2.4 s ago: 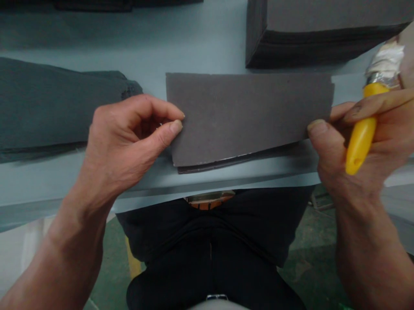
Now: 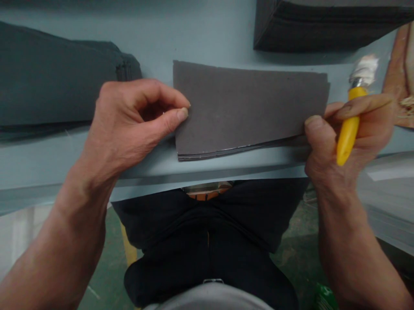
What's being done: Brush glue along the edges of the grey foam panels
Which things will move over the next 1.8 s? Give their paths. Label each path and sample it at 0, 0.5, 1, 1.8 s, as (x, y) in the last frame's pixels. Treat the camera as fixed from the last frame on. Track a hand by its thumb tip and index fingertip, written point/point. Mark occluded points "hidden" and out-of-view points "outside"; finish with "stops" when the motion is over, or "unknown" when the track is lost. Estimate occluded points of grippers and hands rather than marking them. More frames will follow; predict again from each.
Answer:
left hand: (185, 114)/(187, 112) (186, 114)/(187, 114) (189, 119)/(186, 114) (192, 119)/(184, 108)
right hand: (305, 128)/(330, 120) (307, 127)/(331, 119) (305, 128)/(331, 117) (312, 118)/(330, 115)

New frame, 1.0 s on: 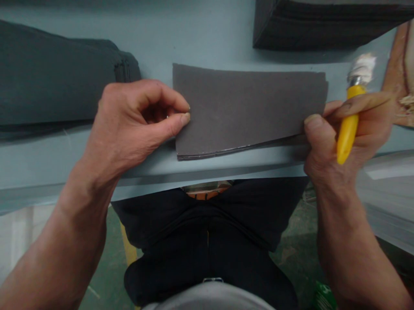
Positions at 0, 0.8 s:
right hand: (304, 127)/(330, 117) (310, 117)/(329, 114)

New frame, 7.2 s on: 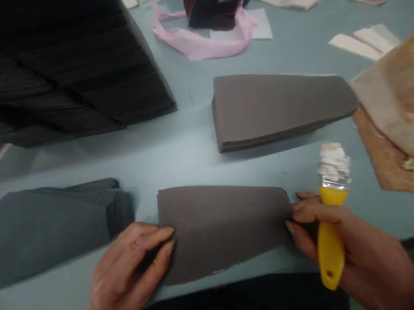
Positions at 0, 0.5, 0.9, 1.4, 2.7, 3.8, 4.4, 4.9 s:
grey foam panel: (223, 228) (216, 236) (212, 233) (217, 234) (227, 224) stops
yellow-handled glue brush: (327, 213) (324, 219) (322, 224) (321, 214) (294, 209) (302, 214) (270, 203) (310, 212)
left hand: (166, 243)/(173, 234) (169, 242)/(173, 239) (167, 243)/(173, 237) (171, 246)/(179, 233) (213, 240)/(177, 214) (222, 262)/(225, 225) (223, 271)/(222, 223) (223, 266)/(222, 220)

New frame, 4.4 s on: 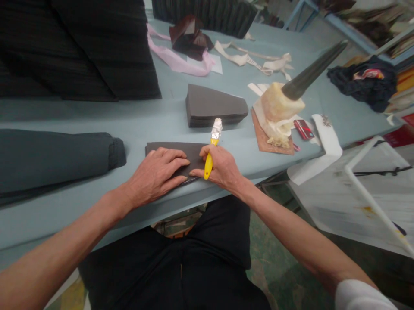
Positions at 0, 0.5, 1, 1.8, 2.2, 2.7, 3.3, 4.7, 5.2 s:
yellow-handled glue brush: (212, 148) (230, 153) (232, 154) (230, 155) (230, 156) (229, 157) (216, 151) (230, 156) (231, 159)
left hand: (186, 177)/(188, 164) (187, 177)/(187, 164) (186, 176)/(190, 167) (177, 200)/(184, 176) (167, 211)/(167, 178) (187, 166)/(184, 144) (186, 162)/(181, 143) (158, 181)/(138, 162) (161, 179)/(144, 162)
right hand: (188, 170)/(201, 157) (209, 164)/(215, 159) (225, 167)/(217, 161) (211, 164)/(215, 159) (211, 165)/(214, 160) (210, 164)/(214, 160) (203, 158)/(200, 157) (209, 162)/(216, 153) (212, 165)/(220, 157)

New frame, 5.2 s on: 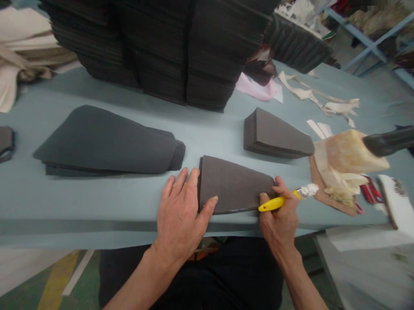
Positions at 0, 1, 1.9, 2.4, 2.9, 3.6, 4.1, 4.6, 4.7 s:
yellow-handled glue brush: (288, 198) (292, 198) (277, 193) (291, 198) (288, 197) (290, 199) (305, 204) (206, 202) (196, 195)
dark blue-grey fabric piece: (107, 144) (107, 144) (107, 144) (107, 144) (107, 144) (117, 133) (107, 139) (132, 159) (134, 164)
left hand: (213, 196)/(200, 171) (213, 200)/(203, 174) (202, 193)/(205, 171) (163, 184)/(158, 164) (155, 171)/(145, 151) (157, 167)/(141, 148) (139, 164)/(140, 166) (164, 199)/(165, 197) (163, 201)/(167, 203)
right hand: (260, 195)/(271, 190) (260, 194)/(272, 190) (257, 190)/(266, 186) (259, 193)/(269, 190) (261, 191)/(271, 187) (262, 193)/(270, 190) (273, 196)/(283, 193) (171, 204)/(186, 202) (167, 193)/(180, 196)

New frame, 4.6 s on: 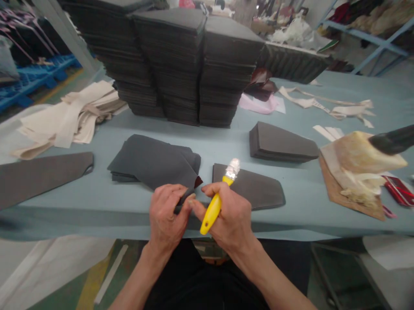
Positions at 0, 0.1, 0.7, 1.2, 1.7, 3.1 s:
yellow-handled glue brush: (220, 195) (212, 191) (213, 188) (216, 196) (245, 190) (314, 188)
dark blue-grey fabric piece: (165, 168) (166, 171) (165, 185) (172, 184) (180, 190) (257, 192)
left hand: (188, 196)/(189, 195) (188, 198)/(190, 200) (153, 196)/(140, 185) (153, 183)/(141, 185) (149, 182)/(148, 185) (224, 190)/(210, 196)
right hand: (195, 196)/(205, 196) (191, 189)/(200, 192) (202, 193)/(199, 196) (202, 197)/(202, 202) (222, 192)/(225, 199) (284, 186)/(298, 189)

